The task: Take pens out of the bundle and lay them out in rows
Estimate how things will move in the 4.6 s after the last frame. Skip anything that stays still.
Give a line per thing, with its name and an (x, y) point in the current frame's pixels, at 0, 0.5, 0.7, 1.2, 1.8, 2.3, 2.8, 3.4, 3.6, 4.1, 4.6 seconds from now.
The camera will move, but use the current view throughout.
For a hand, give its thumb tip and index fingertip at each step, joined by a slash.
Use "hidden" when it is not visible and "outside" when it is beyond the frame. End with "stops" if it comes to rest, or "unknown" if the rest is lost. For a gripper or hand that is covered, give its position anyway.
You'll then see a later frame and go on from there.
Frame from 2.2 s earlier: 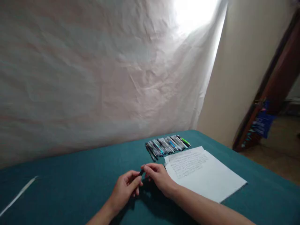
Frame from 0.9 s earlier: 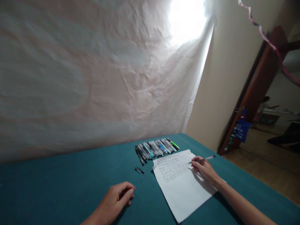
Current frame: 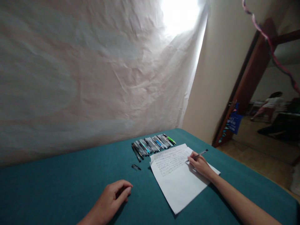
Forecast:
white pen with black grip: (197, 156) (198, 156) (198, 156) (198, 156) (198, 156) (200, 155) (168, 156) (153, 166) (153, 167) (155, 167) (148, 161)
dark pen cap: (136, 167) (136, 167) (136, 167) (136, 167) (136, 167) (136, 167) (135, 169) (133, 167) (135, 169) (139, 172) (136, 165)
left hand: (131, 189)/(134, 190) (131, 189)/(134, 191) (131, 190)/(134, 191) (131, 189)/(134, 190) (131, 189)/(134, 190) (131, 190)/(134, 191) (133, 173)/(139, 167) (131, 171)/(135, 165) (134, 173)/(137, 166) (137, 176)/(137, 173) (132, 169)/(133, 166)
right hand: (190, 158)/(191, 161) (190, 158)/(191, 161) (190, 157)/(191, 161) (190, 158)/(191, 161) (191, 158)/(192, 161) (191, 157)/(192, 161) (162, 155)/(160, 155) (151, 162)/(150, 168) (150, 163)/(150, 170) (151, 162)/(150, 170) (151, 157)/(149, 161)

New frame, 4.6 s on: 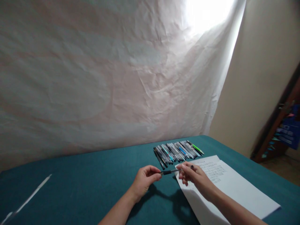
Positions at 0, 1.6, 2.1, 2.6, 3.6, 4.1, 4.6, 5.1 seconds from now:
bunch of black, grey and teal pens: (166, 155) (166, 155) (166, 155) (166, 155) (155, 158) (146, 161) (134, 167) (103, 176)
left hand: (161, 175)/(160, 173) (158, 181)/(162, 180) (159, 179)/(163, 179) (158, 181)/(162, 180) (144, 161)/(142, 159) (140, 160)/(144, 161) (140, 160)/(141, 165) (112, 168)/(111, 169)

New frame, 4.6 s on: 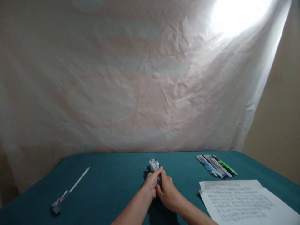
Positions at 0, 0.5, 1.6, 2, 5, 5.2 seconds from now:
bunch of black, grey and teal pens: (157, 173) (130, 176) (102, 183) (101, 183) (96, 185) (96, 185)
bunch of white, blue and green pens: (216, 166) (216, 166) (216, 166) (216, 166) (137, 189) (126, 180)
left hand: (162, 167)/(164, 173) (137, 169)/(136, 170) (117, 172)/(101, 167) (115, 172)/(98, 168) unknown

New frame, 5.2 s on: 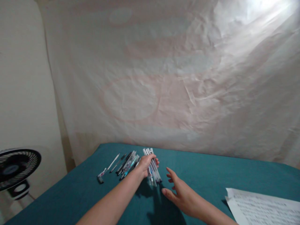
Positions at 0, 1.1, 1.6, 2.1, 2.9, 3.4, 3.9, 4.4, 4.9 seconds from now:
bunch of white, blue and green pens: (152, 167) (138, 166) (137, 165) (137, 168) stops
grey translucent pen: hidden hidden hidden hidden hidden hidden (140, 164) (180, 188) (181, 194)
translucent pen cap: hidden hidden hidden hidden hidden hidden hidden (186, 179) (187, 187)
left hand: (156, 156)/(158, 159) (147, 164)/(138, 155) (146, 161)/(137, 154) (178, 191)/(181, 195) (176, 193)/(180, 192) (143, 164)/(142, 162) (144, 163)/(142, 162) (181, 188)/(182, 191) (183, 191)/(182, 197)
right hand: (167, 191)/(168, 169) (178, 206)/(170, 192) (178, 207)/(170, 195) (178, 202)/(174, 207) (181, 205)/(177, 208) (182, 205)/(178, 207) (181, 205)/(177, 208) (192, 178)/(186, 183) (191, 180)/(191, 189)

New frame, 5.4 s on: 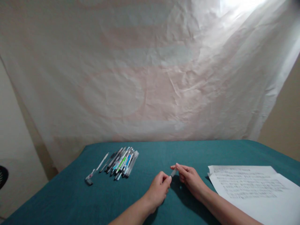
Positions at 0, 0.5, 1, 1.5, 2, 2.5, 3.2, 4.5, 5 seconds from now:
grey translucent pen: (170, 179) (170, 180) (170, 183) (170, 184) (170, 184) (170, 184) (169, 185) (169, 185) (166, 191)
left hand: (172, 176)/(170, 182) (171, 176)/(172, 182) (171, 175)/(176, 183) (170, 176)/(175, 183) (170, 176)/(175, 184) (170, 176)/(176, 184) (171, 176)/(176, 184) (171, 176)/(175, 180) (173, 179)/(175, 186)
right hand: (178, 165)/(173, 169) (179, 165)/(172, 166) (179, 163)/(175, 168) (179, 164)/(174, 167) (179, 165)/(174, 167) (179, 165)/(176, 166) (179, 165)/(178, 170) (180, 165)/(179, 166) (182, 162)/(182, 163)

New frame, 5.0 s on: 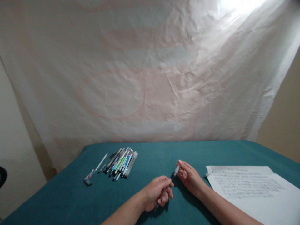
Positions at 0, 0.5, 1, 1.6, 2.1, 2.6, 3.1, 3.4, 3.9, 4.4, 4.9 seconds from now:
grey translucent pen: (164, 191) (159, 185) (141, 173) (134, 166) (131, 164) (130, 164) (131, 164) (134, 166) (143, 174) stops
translucent pen cap: (177, 170) (178, 167) (150, 157) (144, 155) (143, 155) (142, 155) (139, 154) stops
left hand: (171, 179)/(173, 186) (164, 176)/(166, 183) (143, 159)/(145, 163) (133, 155)/(135, 156) (131, 154)/(133, 156) (130, 153)/(132, 155) (132, 154)/(134, 156) (136, 155)/(139, 158) (145, 160)/(147, 166) (142, 159)/(146, 163) (142, 158)/(146, 163)
right hand: (180, 163)/(180, 163) (182, 162)/(180, 162) (148, 150)/(151, 153) (142, 150)/(144, 150) (146, 154)/(146, 153) (142, 158)/(141, 154) (140, 158)/(139, 152) (142, 152)/(141, 152) (146, 149)/(145, 152) (143, 152)/(143, 158) (143, 152)/(143, 156)

